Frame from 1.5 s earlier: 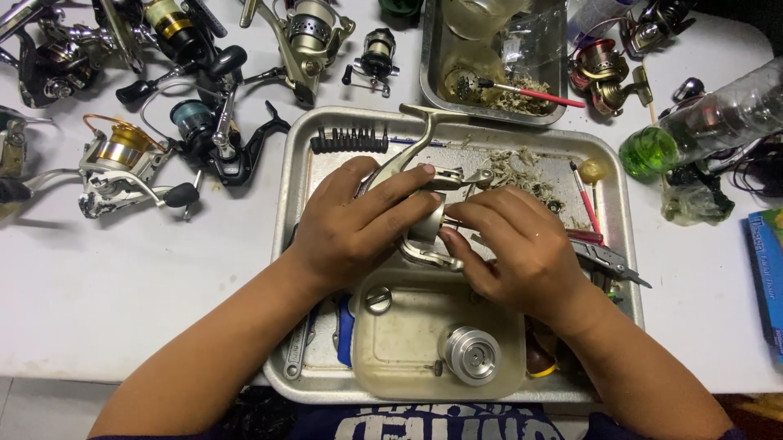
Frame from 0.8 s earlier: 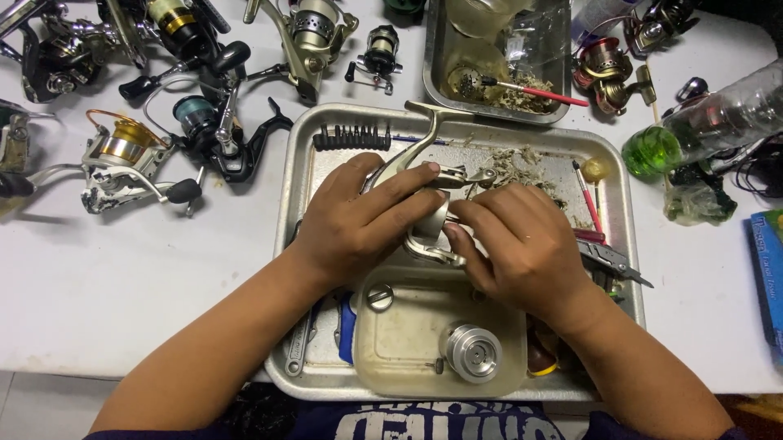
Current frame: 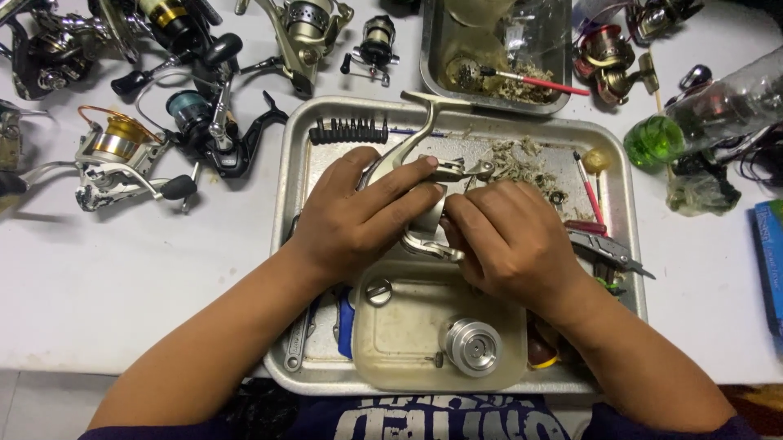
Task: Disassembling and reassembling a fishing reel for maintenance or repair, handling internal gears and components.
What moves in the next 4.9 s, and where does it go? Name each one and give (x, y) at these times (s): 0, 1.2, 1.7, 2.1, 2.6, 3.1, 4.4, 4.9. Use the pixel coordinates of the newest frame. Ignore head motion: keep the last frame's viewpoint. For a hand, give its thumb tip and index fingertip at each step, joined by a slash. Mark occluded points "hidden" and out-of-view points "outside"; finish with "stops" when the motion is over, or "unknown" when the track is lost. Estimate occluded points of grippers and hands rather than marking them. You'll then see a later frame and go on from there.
silver spinning reel body without spool: (414, 199) hidden (465, 172) (375, 116) (293, 123) (252, 142) (307, 112) (450, 167)
steel adjustable wrench: (298, 330) (298, 330) (298, 330) (298, 330) (298, 330) (291, 324) (594, 153) (597, 160)
left hand: (422, 199)/(429, 188) (410, 131)/(430, 156) (398, 85)/(533, 98) (300, 66)/(392, 70) (236, 94)/(317, 81) (271, 88)/(245, 72) (356, 137)/(303, 58) (489, 210)/(468, 100)

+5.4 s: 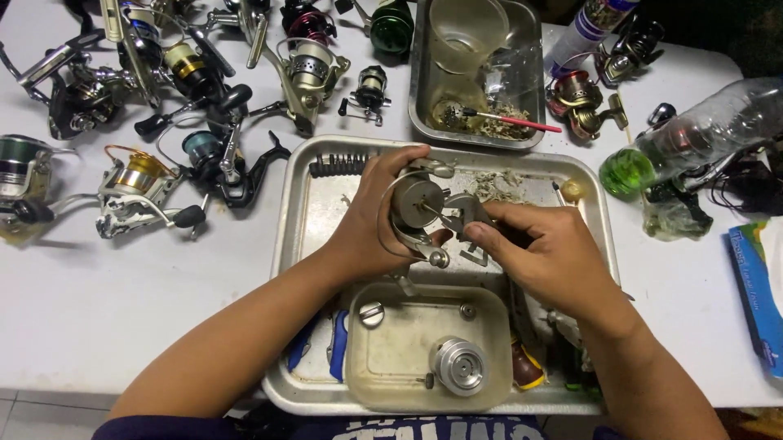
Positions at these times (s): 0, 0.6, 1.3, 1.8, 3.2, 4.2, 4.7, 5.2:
silver spinning reel body without spool: (415, 209) (424, 217) (425, 223) (425, 225) (426, 230) (418, 216) (429, 229) (426, 229)
left hand: (455, 237)/(428, 152) (458, 259)/(449, 163) (448, 264)/(454, 173) (448, 269)/(453, 173) (435, 264)/(457, 180) (444, 249)/(436, 160) (439, 273)/(459, 179) (442, 271)/(456, 183)
right hand: (475, 224)/(467, 212) (485, 230)/(470, 212) (470, 235)/(467, 221) (469, 231)/(458, 231) (479, 247)/(480, 235) (472, 240)/(471, 227) (483, 241)/(482, 234) (460, 250)/(464, 243)

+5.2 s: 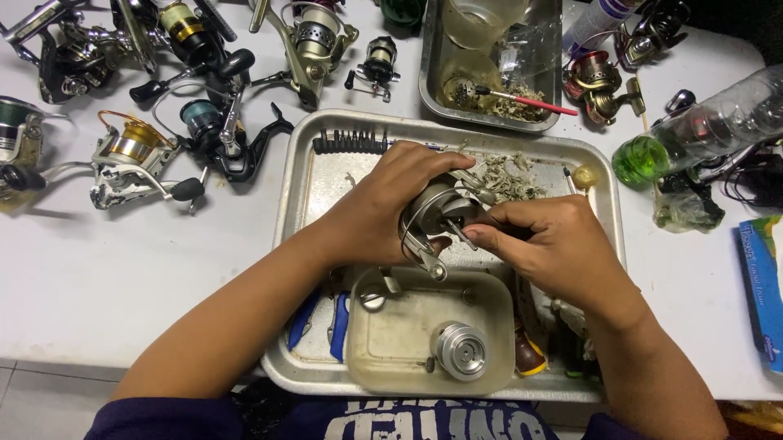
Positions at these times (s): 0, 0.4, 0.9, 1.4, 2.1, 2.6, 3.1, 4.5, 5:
silver spinning reel body without spool: (434, 213) (434, 207) (424, 194) (428, 201) (435, 213) (434, 213) (427, 202) (432, 215) (434, 217)
steel adjustable wrench: (499, 225) (496, 221) (479, 216) (501, 217) (498, 225) (498, 226) (481, 223) (501, 231) (497, 228)
left hand: (448, 257)/(469, 165) (455, 251)/(459, 155) (454, 207)/(432, 136) (449, 228)/(455, 141) (453, 250)/(466, 164) (451, 254)/(467, 167) (452, 214)/(434, 146) (448, 258)/(471, 167) (450, 264)/(473, 171)
right hand: (469, 235)/(473, 228) (465, 228)/(472, 238) (463, 215)/(487, 250) (490, 218)/(480, 206) (469, 237)/(506, 254) (479, 236)/(487, 246) (459, 229)/(471, 254) (485, 231)/(483, 235) (474, 237)/(471, 232)

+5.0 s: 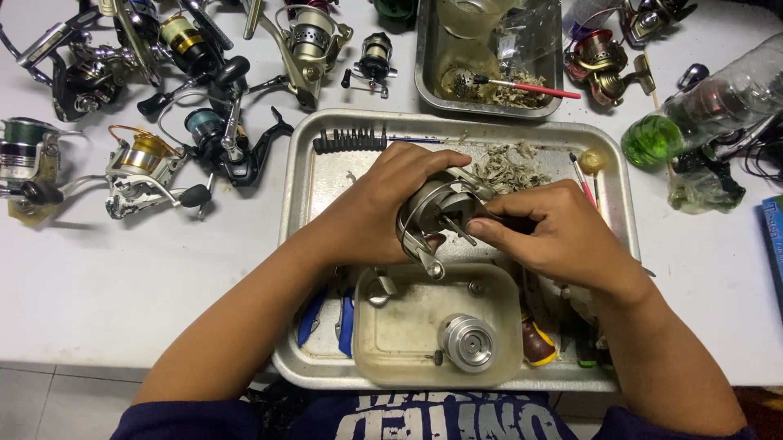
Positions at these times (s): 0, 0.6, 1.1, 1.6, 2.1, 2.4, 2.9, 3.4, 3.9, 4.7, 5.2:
silver spinning reel body without spool: (429, 210) (430, 208) (417, 188) (430, 199) (430, 204) (432, 206) (426, 196) (421, 195) (428, 206) stops
left hand: (448, 257)/(466, 162) (447, 249)/(460, 158) (447, 207)/(421, 130) (448, 242)/(459, 142) (452, 253)/(465, 153) (452, 256)/(464, 156) (439, 190)/(426, 140) (449, 199)/(423, 138) (448, 244)/(460, 154) (451, 213)/(432, 149) (446, 236)/(452, 146)
right hand: (471, 228)/(469, 224) (458, 229)/(484, 248) (463, 225)/(477, 246) (493, 217)/(485, 199) (484, 221)/(478, 215) (472, 226)/(484, 234) (453, 218)/(474, 247) (465, 218)/(469, 240) (485, 223)/(483, 213) (453, 229)/(472, 244) (480, 222)/(476, 214)

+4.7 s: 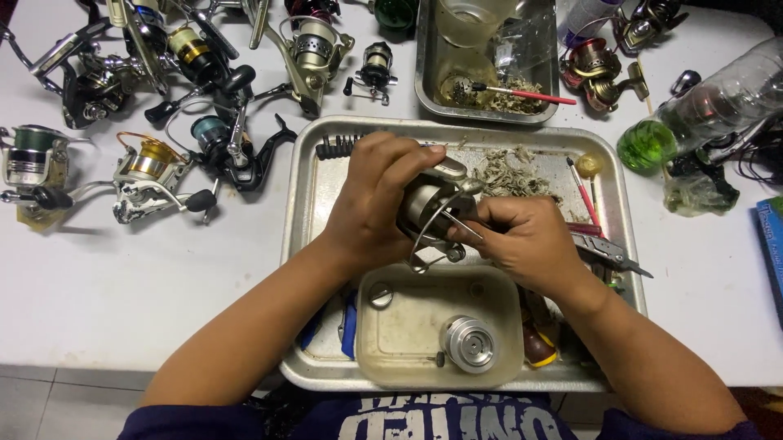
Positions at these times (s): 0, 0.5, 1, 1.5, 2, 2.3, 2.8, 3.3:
left hand: (452, 215)/(432, 153) (447, 238)/(452, 150) (451, 256)/(463, 166) (458, 224)/(443, 157) (442, 239)/(454, 156) (448, 252)/(460, 165) (452, 264)/(460, 172) (438, 202)/(430, 159)
right hand: (453, 231)/(472, 245) (480, 224)/(476, 216) (470, 234)/(481, 239) (451, 236)/(487, 253) (474, 228)/(474, 238) (482, 227)/(477, 225) (463, 242)/(481, 248) (453, 233)/(463, 256)

